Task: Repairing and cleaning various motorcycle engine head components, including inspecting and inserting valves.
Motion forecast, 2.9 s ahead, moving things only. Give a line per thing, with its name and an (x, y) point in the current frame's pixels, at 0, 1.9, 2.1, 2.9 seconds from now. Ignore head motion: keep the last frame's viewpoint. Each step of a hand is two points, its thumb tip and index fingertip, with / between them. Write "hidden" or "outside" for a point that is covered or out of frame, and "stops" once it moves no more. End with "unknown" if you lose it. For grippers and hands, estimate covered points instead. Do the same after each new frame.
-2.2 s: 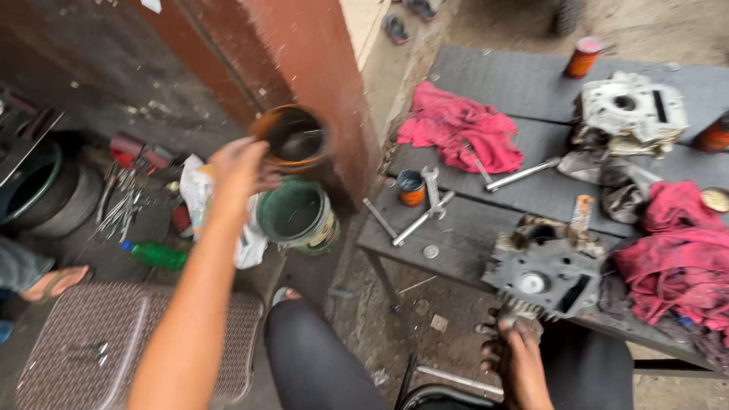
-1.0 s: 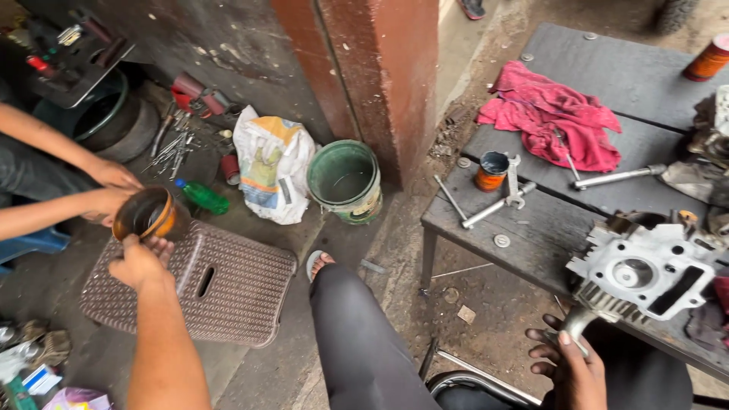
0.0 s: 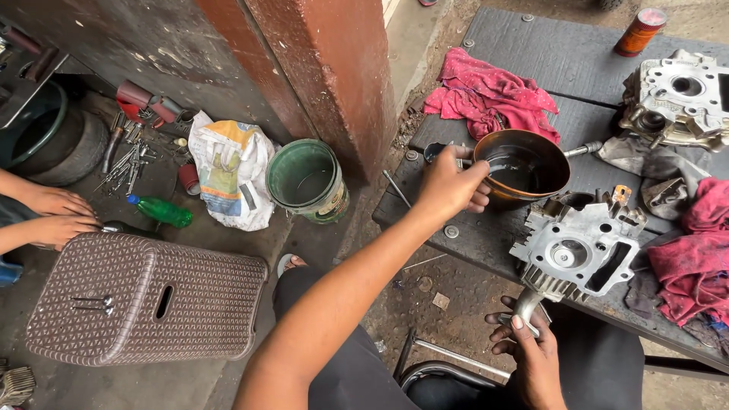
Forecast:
brown and orange plastic tub: (521, 167) (78, 187) hidden hidden
cylinder head with intake pipe: (578, 247) hidden hidden (658, 255)
left hand: (487, 164)/(473, 156) (46, 203)/(53, 206) (115, 176)/(114, 178) (579, 280)/(583, 265)

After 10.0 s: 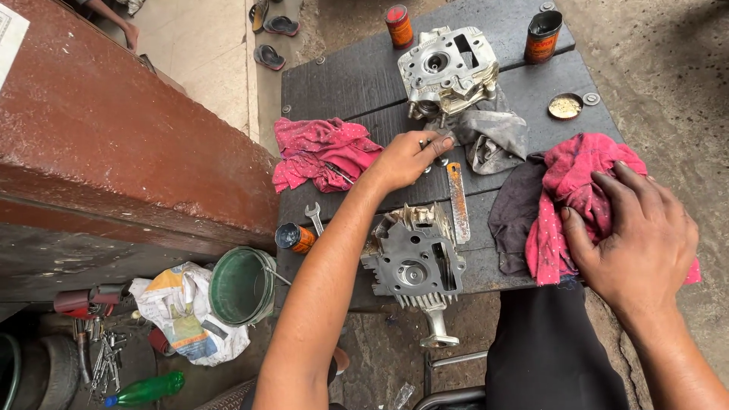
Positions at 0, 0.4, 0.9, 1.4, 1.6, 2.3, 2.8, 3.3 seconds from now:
engine valve: hidden hidden hidden hidden hidden (388, 25) (403, 47) (438, 21)
left hand: (449, 143)/(447, 146) (448, 151)/(443, 142) (439, 160)/(446, 146) (434, 171)/(422, 169) (430, 173)/(420, 172) (400, 33)/(397, 33) (415, 55)/(401, 49) (446, 32)/(432, 0)

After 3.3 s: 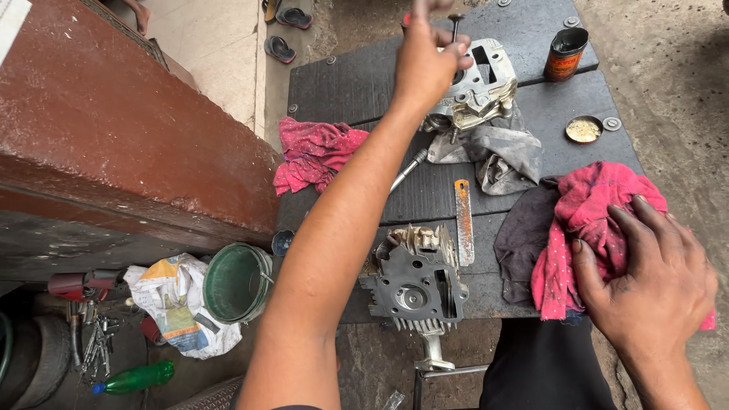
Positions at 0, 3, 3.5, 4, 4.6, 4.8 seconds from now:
brown and orange plastic tub: hidden hidden hidden hidden (344, 231) (418, 236)
engine valve: (456, 27) (460, 91) stops

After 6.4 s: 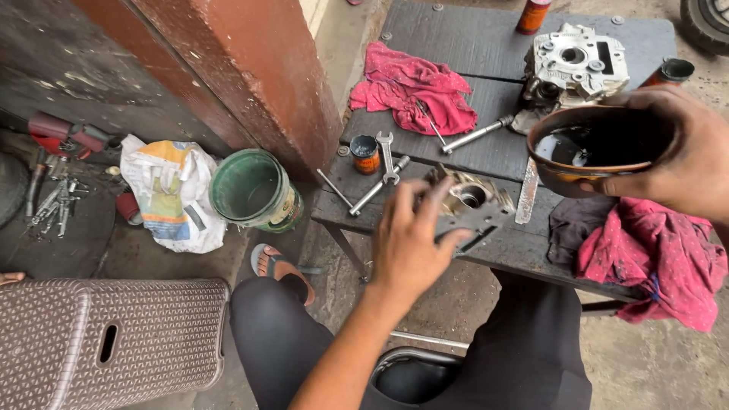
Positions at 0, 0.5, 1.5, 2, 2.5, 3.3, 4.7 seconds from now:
brown and orange plastic tub: (600, 149) (532, 133) (490, 130) (486, 129) (487, 131) (506, 137) (494, 137)
cylinder head with intake pipe: (465, 208) (450, 211) (454, 210) (452, 209) (453, 212) stops
left hand: (469, 237)/(443, 176) (444, 229)/(434, 171) (451, 228)/(441, 172) (449, 229)/(439, 173) (449, 230)/(439, 173) (447, 232)/(436, 176) (446, 237)/(438, 182)
right hand: (601, 187)/(618, 107) (548, 163)/(533, 104) (523, 149)/(501, 117) (518, 149)/(497, 120) (522, 148)/(499, 118) (526, 162)/(508, 116) (498, 165)/(520, 98)

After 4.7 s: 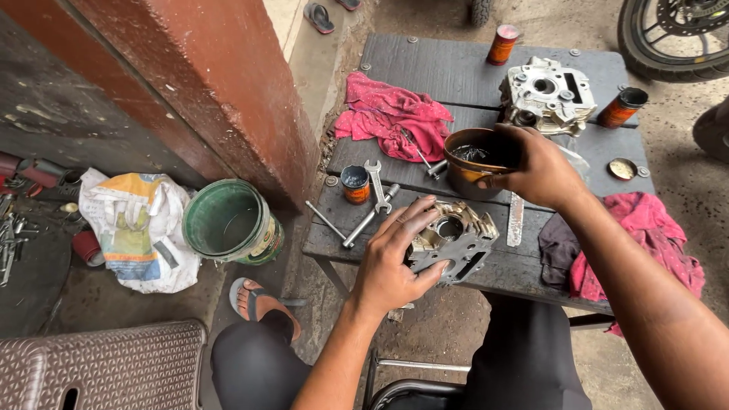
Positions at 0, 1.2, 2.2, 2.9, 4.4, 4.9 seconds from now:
cylinder head with intake pipe: (451, 241) (452, 238) (643, 122) (539, 215) (475, 17) (434, 59)
left hand: (444, 262)/(436, 210) (448, 251)/(440, 192) (540, 114)/outside (527, 207)/(491, 169) outside/(414, 19) (425, 51)/(409, 33)
right hand: (485, 187)/(500, 124) (503, 220)/(476, 184) (639, 79)/(546, 53) (580, 269)/(585, 260) (591, 260)/(598, 259) (576, 268)/(578, 262)

